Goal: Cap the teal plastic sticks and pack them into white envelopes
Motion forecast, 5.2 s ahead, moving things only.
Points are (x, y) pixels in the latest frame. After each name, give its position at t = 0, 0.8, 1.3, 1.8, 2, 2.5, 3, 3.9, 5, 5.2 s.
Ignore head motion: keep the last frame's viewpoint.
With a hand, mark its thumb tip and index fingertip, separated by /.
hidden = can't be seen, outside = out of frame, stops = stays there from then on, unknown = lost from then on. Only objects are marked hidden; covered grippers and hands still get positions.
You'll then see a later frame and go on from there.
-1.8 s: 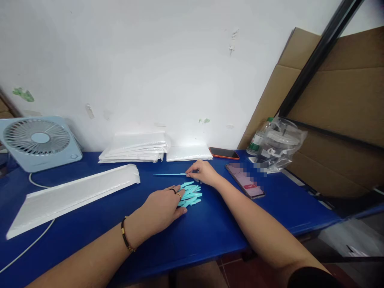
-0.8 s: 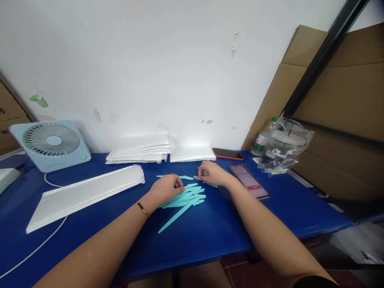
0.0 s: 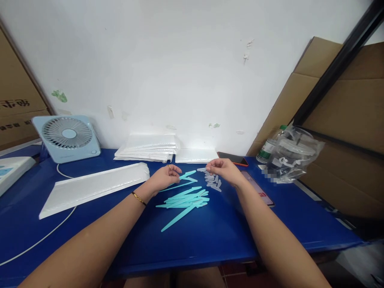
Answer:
teal plastic stick: (176, 186) (176, 186) (176, 186) (181, 186) (181, 186) (183, 176) (185, 176) (180, 173) hidden hidden
clear plastic cap: hidden hidden hidden hidden (213, 187) (205, 170) (201, 170) hidden hidden hidden
clear plastic cap: hidden hidden hidden hidden hidden hidden hidden (207, 184) (196, 172) hidden
left hand: (182, 181)/(181, 174) (181, 178)/(181, 170) (182, 178)/(182, 170) (180, 186)/(178, 186) (180, 186)/(176, 190) (183, 176)/(181, 179) (183, 176)/(181, 179) (181, 174)/(179, 169) (185, 177)/(182, 178) (181, 176)/(179, 174)
right hand: (207, 169)/(207, 169) (203, 170)/(204, 171) (198, 172)/(199, 173) (219, 189)/(218, 187) (218, 191)/(217, 188) (209, 171)/(206, 171) (205, 171)/(205, 171) (211, 185)/(209, 184) (197, 168)/(199, 170) (204, 173)/(207, 175)

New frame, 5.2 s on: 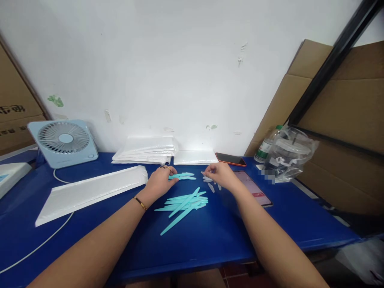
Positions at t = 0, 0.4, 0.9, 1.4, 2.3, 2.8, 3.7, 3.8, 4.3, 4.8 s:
teal plastic stick: hidden (187, 195) (183, 181) (183, 181) hidden hidden hidden hidden hidden hidden
teal plastic stick: hidden hidden hidden hidden (185, 188) (183, 178) hidden hidden hidden hidden
teal plastic stick: hidden hidden hidden hidden hidden hidden (187, 194) (187, 196) (186, 182) (186, 181)
clear plastic cap: hidden hidden hidden hidden hidden hidden hidden (213, 176) (208, 178) (202, 180)
left hand: (180, 178)/(177, 176) (185, 199)/(184, 200) (180, 181)/(176, 186) (181, 179)/(180, 184) (183, 187)/(180, 192) (179, 179)/(180, 182) (185, 197)/(185, 193) (185, 197)/(183, 196) (182, 182)/(180, 186) (182, 181)/(180, 185)
right hand: (203, 175)/(206, 177) (212, 188)/(210, 186) (204, 177)/(199, 177) (196, 180)/(191, 180) (218, 185)/(216, 181) (205, 173)/(201, 172) (220, 177)/(216, 175) (219, 180)/(215, 178) (212, 177)/(210, 178) (207, 182)/(204, 182)

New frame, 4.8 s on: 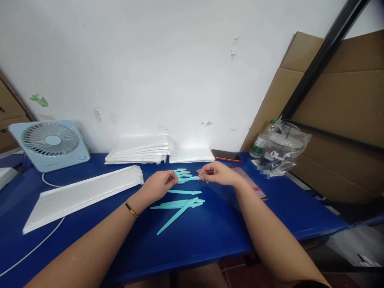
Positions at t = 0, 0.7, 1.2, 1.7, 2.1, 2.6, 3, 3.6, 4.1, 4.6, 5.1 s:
teal plastic stick: (182, 192) (182, 193) (179, 171) (178, 172) (180, 173) hidden hidden hidden hidden hidden hidden
teal plastic stick: hidden hidden hidden hidden hidden hidden (184, 196) (178, 178) (179, 178) hidden hidden
clear plastic cap: hidden (203, 177) (200, 170) (197, 166) (193, 170) hidden hidden hidden hidden hidden hidden
clear plastic cap: hidden hidden hidden hidden hidden hidden (202, 171) (194, 171) (190, 174) hidden hidden
left hand: (178, 179)/(176, 183) (178, 189)/(176, 192) (174, 174)/(173, 179) (173, 173)/(171, 178) (175, 174)/(173, 180) (184, 198)/(180, 192) (183, 197)/(179, 201) (177, 180)/(175, 183) (177, 180)/(176, 184) (183, 207)/(184, 196) (183, 193)/(182, 194)
right hand: (202, 179)/(200, 180) (207, 178)/(205, 177) (203, 170)/(200, 171) (203, 169)/(202, 165) (195, 175)/(195, 171) (207, 178)/(204, 177) (205, 174)/(203, 174) (199, 170)/(196, 169) (193, 175)/(190, 174) (200, 170)/(196, 166) (203, 169)/(199, 169)

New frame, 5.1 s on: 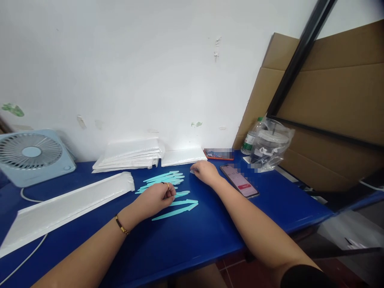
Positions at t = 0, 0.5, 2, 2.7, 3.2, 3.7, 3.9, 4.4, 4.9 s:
bundle of teal plastic sticks: (163, 179) (163, 179) (163, 179) (163, 179) (163, 179) (163, 179) (163, 179) (163, 179) (167, 186)
teal plastic stick: (176, 195) (169, 181) hidden hidden hidden hidden hidden hidden hidden
teal plastic stick: hidden (174, 212) (174, 212) (174, 212) (176, 210) (169, 185) (169, 184) (171, 186) hidden
clear plastic cap: (193, 170) (182, 172) hidden hidden hidden hidden hidden hidden hidden
clear plastic cap: hidden hidden (194, 179) (186, 185) hidden hidden hidden hidden hidden
clear plastic cap: hidden hidden hidden hidden (199, 174) (198, 178) (190, 176) (183, 183) hidden
left hand: (174, 198)/(174, 199) (170, 183)/(168, 184) (173, 201)/(170, 205) (168, 189)/(166, 192) (176, 210)/(175, 211) (168, 185)/(167, 191) (167, 183)/(166, 189) (169, 185)/(169, 191) (166, 195)/(166, 178)
right hand: (195, 171)/(191, 170) (186, 172)/(183, 170) (194, 181)/(195, 181) (186, 186)/(184, 185) (200, 174)/(201, 175) (194, 176)/(194, 176) (192, 178)/(189, 177) (184, 185)/(182, 184) (183, 200)/(177, 169)

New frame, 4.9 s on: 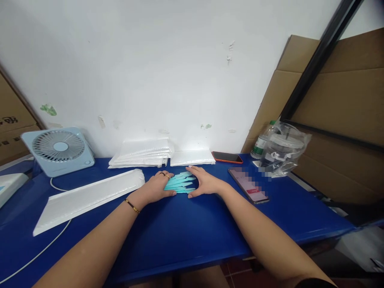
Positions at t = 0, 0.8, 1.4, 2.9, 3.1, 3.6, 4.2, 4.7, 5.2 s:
white padded envelope: (89, 198) (89, 198) (89, 198) (89, 198) (88, 198) (128, 188) (161, 197) (162, 203) (166, 201)
bundle of teal plastic sticks: (179, 183) (183, 181) (186, 209) (176, 207) (193, 198) (205, 192) (203, 203) (204, 193) (197, 182)
left hand: (175, 193)/(175, 177) (182, 184)/(182, 181) (187, 195)/(185, 189) (161, 201)/(169, 178) (105, 196)/(115, 180) (150, 199)/(153, 162) (172, 203)/(180, 186) (189, 197)/(188, 184) (193, 194)/(189, 174)
right hand: (191, 198)/(186, 168) (182, 182)/(179, 165) (184, 196)/(188, 184) (186, 210)/(190, 203) (196, 202)/(200, 197) (205, 194)/(209, 190) (206, 184)/(194, 174) (192, 196)/(182, 158) (195, 165)/(182, 146)

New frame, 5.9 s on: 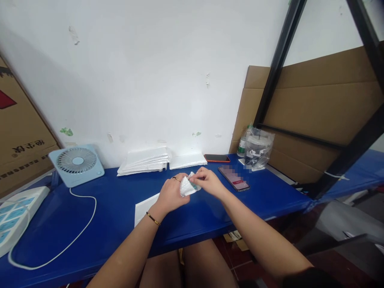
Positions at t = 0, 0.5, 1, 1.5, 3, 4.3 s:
white padded envelope: (166, 200) (178, 173) (182, 171) (183, 201) (184, 159) (193, 159)
white padded envelope: (144, 156) (144, 156) (144, 156) (144, 156) (146, 153) (189, 183)
left hand: (187, 194)/(190, 179) (182, 164)/(185, 152) (179, 174)/(180, 172) (178, 233)/(183, 228) (136, 166)/(124, 163) (176, 187)/(183, 176)
right hand: (193, 179)/(191, 179) (196, 153)/(193, 151) (199, 171)/(195, 172) (200, 220)/(197, 222) (193, 166)/(188, 159) (198, 173)/(199, 169)

